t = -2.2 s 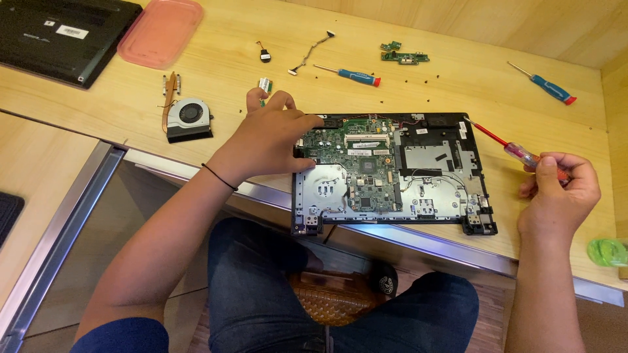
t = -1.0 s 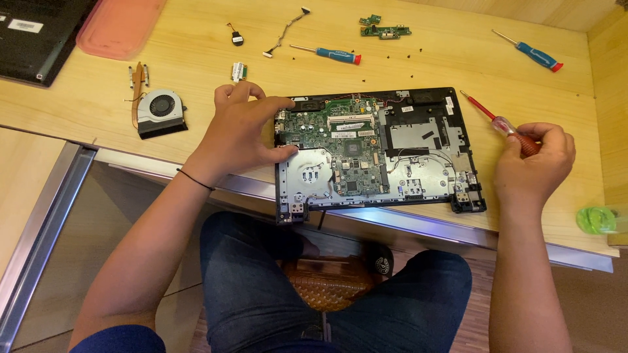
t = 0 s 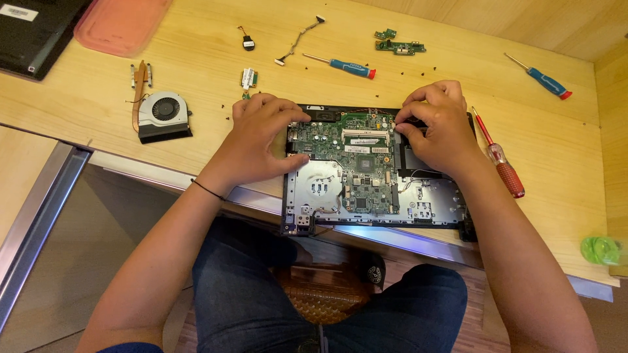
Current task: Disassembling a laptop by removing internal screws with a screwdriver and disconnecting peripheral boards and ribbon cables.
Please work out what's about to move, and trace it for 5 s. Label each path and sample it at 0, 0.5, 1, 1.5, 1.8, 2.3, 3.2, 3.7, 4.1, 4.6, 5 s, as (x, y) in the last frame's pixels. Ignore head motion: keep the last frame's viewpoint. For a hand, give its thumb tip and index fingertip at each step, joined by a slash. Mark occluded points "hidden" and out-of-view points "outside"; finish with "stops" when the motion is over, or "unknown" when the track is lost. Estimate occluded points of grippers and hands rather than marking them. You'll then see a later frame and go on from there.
left hand: (306, 161)/(306, 122) (307, 160)/(307, 122) (341, 204)/(333, 193) (336, 194)/(330, 194) (329, 200)/(332, 197) (307, 162)/(309, 114) (303, 160)/(304, 124) (306, 159)/(313, 121) (306, 159)/(311, 123) (307, 159)/(310, 120) (306, 159)/(306, 124)
right hand: (398, 127)/(400, 123) (405, 115)/(411, 120) (403, 118)/(409, 119) (403, 118)/(409, 119) (403, 117)/(409, 118) (404, 118)/(409, 118) (403, 119)/(409, 118) (401, 125)/(400, 118) (397, 135)/(392, 114) stops

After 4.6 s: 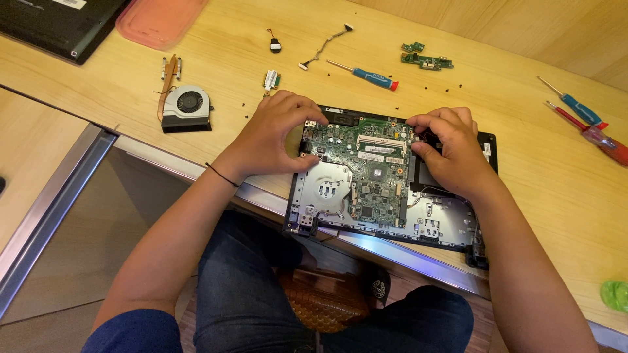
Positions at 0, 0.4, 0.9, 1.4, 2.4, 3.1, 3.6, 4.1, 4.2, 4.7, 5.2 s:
red-handled screwdriver: (593, 134) (593, 134) (598, 136) (512, 156) (377, 153) (357, 143) (352, 135) (356, 137) (351, 139) (355, 142) (367, 133)
left hand: (317, 162)/(324, 124) (316, 162)/(320, 127) (317, 152)/(326, 127) (315, 168)/(336, 157) (307, 152)/(324, 144) (319, 142)/(338, 127) (353, 151)/(359, 146) (353, 146)/(362, 134) (362, 157)/(352, 138) (346, 149)/(368, 135) (348, 137)/(359, 129)
right hand: (412, 147)/(408, 126) (411, 149)/(409, 126) (603, 164)/outside (556, 160)/(557, 148) (420, 150)/(392, 143) (380, 132)/(357, 136) (368, 141)/(344, 136) (346, 140)/(363, 125) (357, 125)/(361, 127) (369, 143)/(343, 133) (381, 127)/(377, 120)

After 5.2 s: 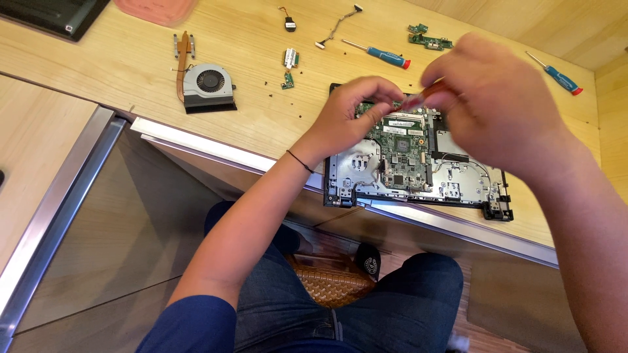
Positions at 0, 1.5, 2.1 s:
red-handled screwdriver: (414, 101) (538, 135) (536, 134)
left hand: (389, 107)/(401, 99) (265, 95)/(279, 94) (308, 99)/(307, 98)
right hand: (431, 93)/(427, 87) (558, 144)/(559, 140) (556, 140)/(557, 137)

